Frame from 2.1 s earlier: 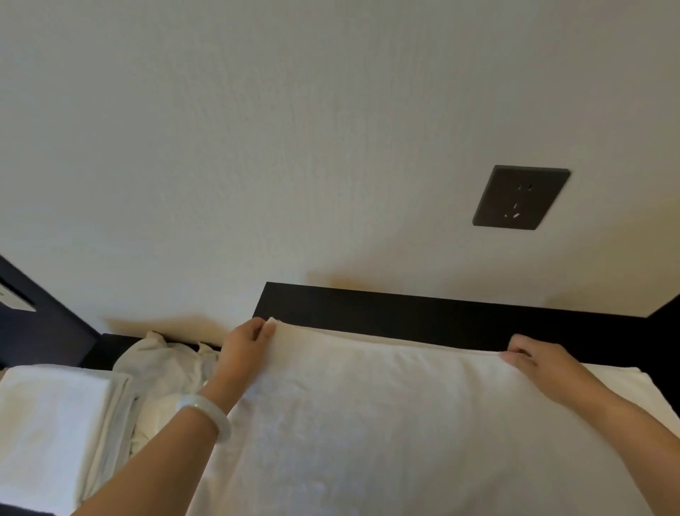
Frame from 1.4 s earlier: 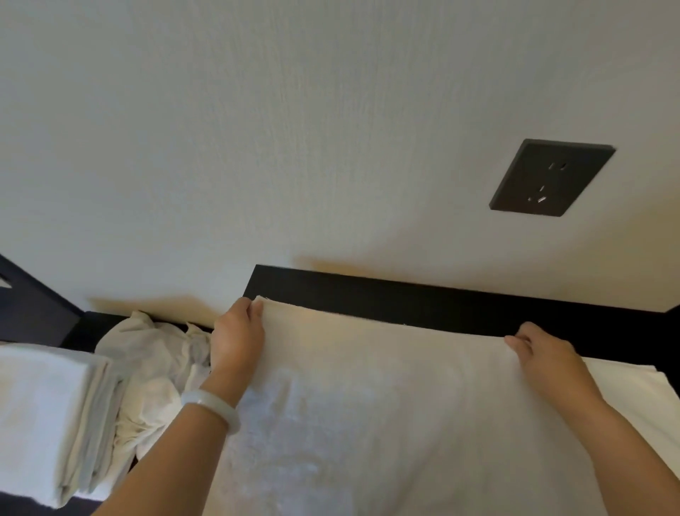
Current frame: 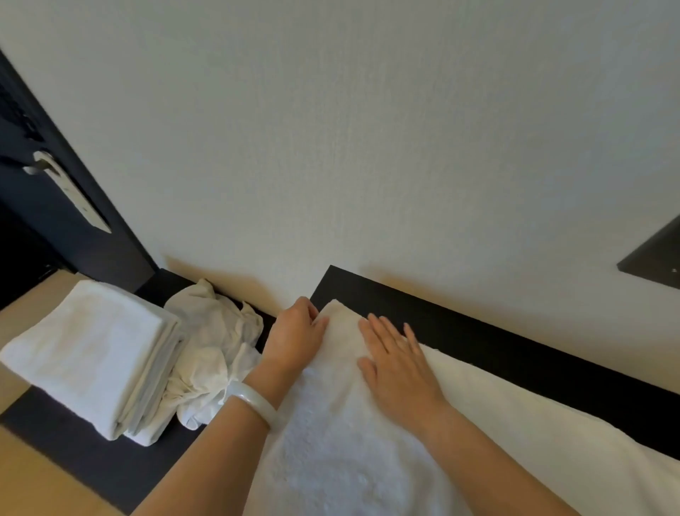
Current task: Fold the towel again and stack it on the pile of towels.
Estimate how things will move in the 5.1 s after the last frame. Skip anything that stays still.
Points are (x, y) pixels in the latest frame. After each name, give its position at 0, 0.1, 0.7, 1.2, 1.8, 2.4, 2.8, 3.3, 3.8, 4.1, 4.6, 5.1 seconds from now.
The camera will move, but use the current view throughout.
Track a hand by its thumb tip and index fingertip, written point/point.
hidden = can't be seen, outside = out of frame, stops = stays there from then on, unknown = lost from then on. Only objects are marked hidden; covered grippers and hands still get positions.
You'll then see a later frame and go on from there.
large white towel: (446, 468) (444, 468) (422, 478) (409, 501) outside outside outside outside outside outside outside (505, 509)
left hand: (323, 312)/(316, 318) (320, 314)/(314, 321) (258, 423)/(252, 450) (205, 500)/outside (269, 511)/(275, 441) (350, 510)/(350, 438) outside/(484, 469) outside/(487, 473) outside/(485, 467) (586, 493)/(556, 441) (585, 493)/(559, 439) (591, 497)/(560, 441)
right hand: (361, 355)/(363, 322) (357, 339)/(362, 312) (291, 357)/(318, 311) (295, 355)/(316, 310) outside/(362, 477) outside outside outside outside outside outside outside

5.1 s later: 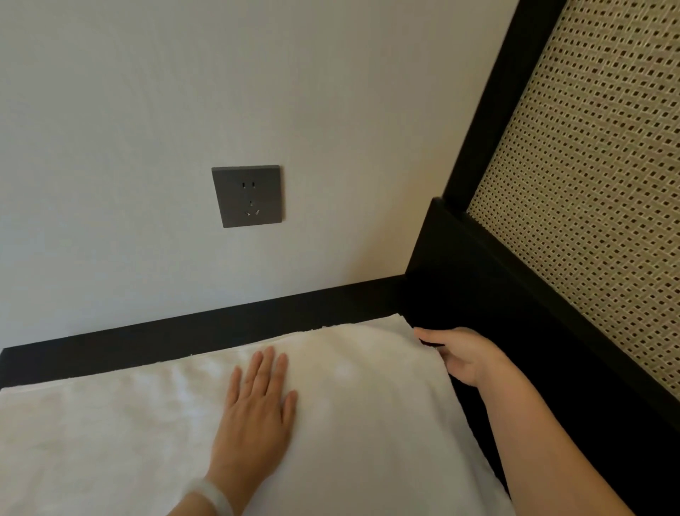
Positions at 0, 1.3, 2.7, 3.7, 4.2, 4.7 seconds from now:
large white towel: (239, 447) (241, 446) (251, 477) (245, 488) (288, 447) (316, 428)
left hand: (290, 389)/(278, 365) (289, 392)/(280, 362) (319, 413)/(316, 381) (359, 452)/(361, 412) (482, 457)/(513, 432) (419, 345)/(417, 336)
right hand: (410, 336)/(413, 329) (397, 308)/(399, 295) (522, 510)/(510, 506) (514, 508)/(512, 509) (489, 484)/(479, 457) (498, 490)/(503, 499)

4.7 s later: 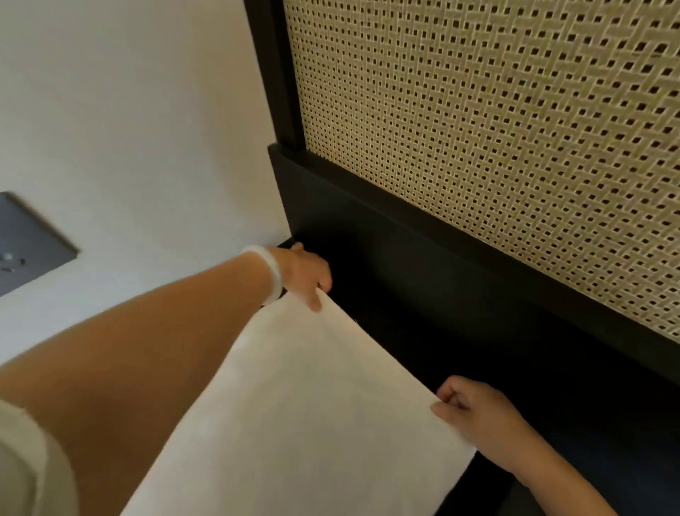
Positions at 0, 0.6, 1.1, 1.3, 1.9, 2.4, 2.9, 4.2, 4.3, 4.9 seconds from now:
large white towel: (239, 452) outside outside outside outside outside outside outside outside outside
left hand: (322, 307)/(319, 298) (321, 311)/(322, 287) (304, 300)/(296, 270) (368, 368)/(362, 324) (245, 394)/(239, 366) (194, 404)/(185, 378) (138, 463)/(113, 440) outside outside outside
right hand: (430, 407)/(435, 413) (402, 377)/(402, 341) (442, 418)/(444, 386) (388, 419)/(375, 377) (272, 416)/(269, 382) (276, 310)/(278, 283) (309, 317)/(321, 282) (313, 455)/(311, 395) (265, 484)/(270, 416) outside

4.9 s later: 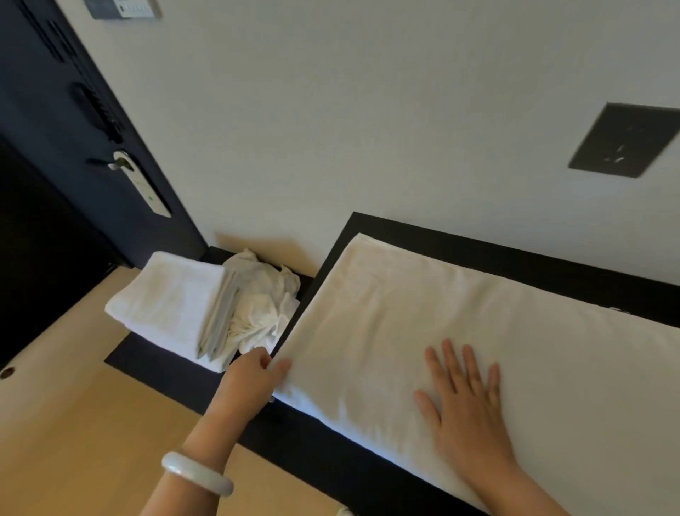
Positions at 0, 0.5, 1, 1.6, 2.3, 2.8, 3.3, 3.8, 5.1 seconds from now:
large white towel: (494, 383) (488, 369) stops
left hand: (289, 356)/(276, 372) (289, 363)/(292, 343) (353, 308)/(338, 287) (418, 269)/(413, 253) (409, 293)/(407, 273) (493, 312)/(485, 289) (494, 317)/(488, 290) (499, 314)/(493, 282) (563, 461)/(557, 417)
right hand: (420, 384)/(434, 359) (425, 386)/(435, 359) (466, 351)/(480, 317) (472, 299)/(477, 274) (469, 295)/(473, 271) (516, 317)/(515, 296) (616, 353)/(622, 322) (608, 411)/(620, 376) (605, 460)/(621, 416)

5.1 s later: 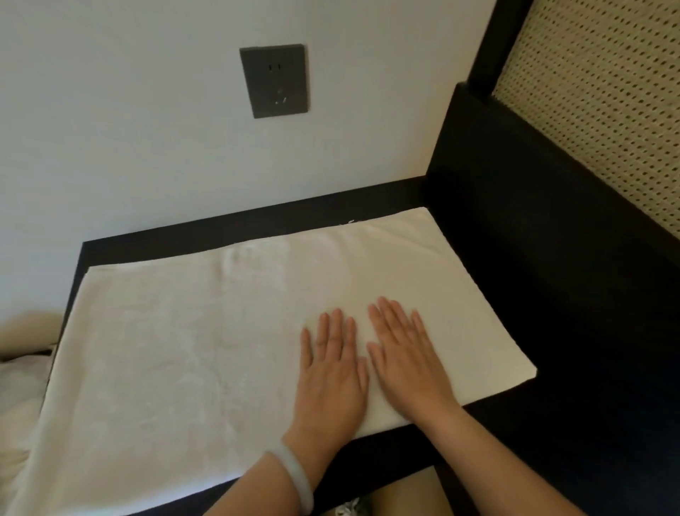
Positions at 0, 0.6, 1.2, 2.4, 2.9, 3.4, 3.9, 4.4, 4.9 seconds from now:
large white towel: (271, 346) (271, 346) (271, 346) (271, 346) (274, 338) (273, 342) (226, 363) (228, 356) (219, 366)
left hand: (357, 360)/(346, 328) (246, 381)/(238, 344) (52, 473)/(29, 429) (285, 328)/(276, 302) (290, 325)/(278, 301) (289, 328)/(280, 298) (271, 313)/(264, 288) (299, 339)/(268, 333) (288, 351)/(256, 371)
right hand: (375, 341)/(376, 301) (352, 343)/(360, 303) (210, 404)/(219, 356) (439, 293)/(449, 264) (472, 288)/(471, 304) (477, 294)/(471, 308) (333, 286)/(327, 283) (277, 269)/(294, 261) (256, 260)/(267, 235)

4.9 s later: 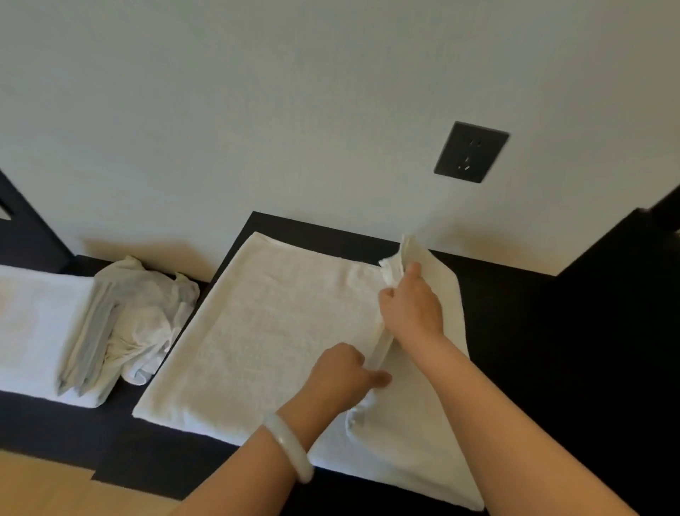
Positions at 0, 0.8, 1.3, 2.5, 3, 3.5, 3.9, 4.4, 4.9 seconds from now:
left hand: (386, 376)/(357, 378) (378, 291)/(360, 294) (384, 270)/(382, 264) (372, 294)/(359, 280) (382, 415)/(365, 370) (380, 421)/(378, 376) (371, 423)/(374, 378) (369, 393)/(372, 351) (384, 368)/(375, 324)
right hand: (388, 285)/(404, 269) (408, 302)/(423, 280) (399, 239)/(395, 267) (397, 298)/(411, 273) (413, 404)/(419, 361) (436, 475)/(443, 407) (468, 506)/(460, 442) (466, 442)/(473, 396) (425, 381)/(449, 348)

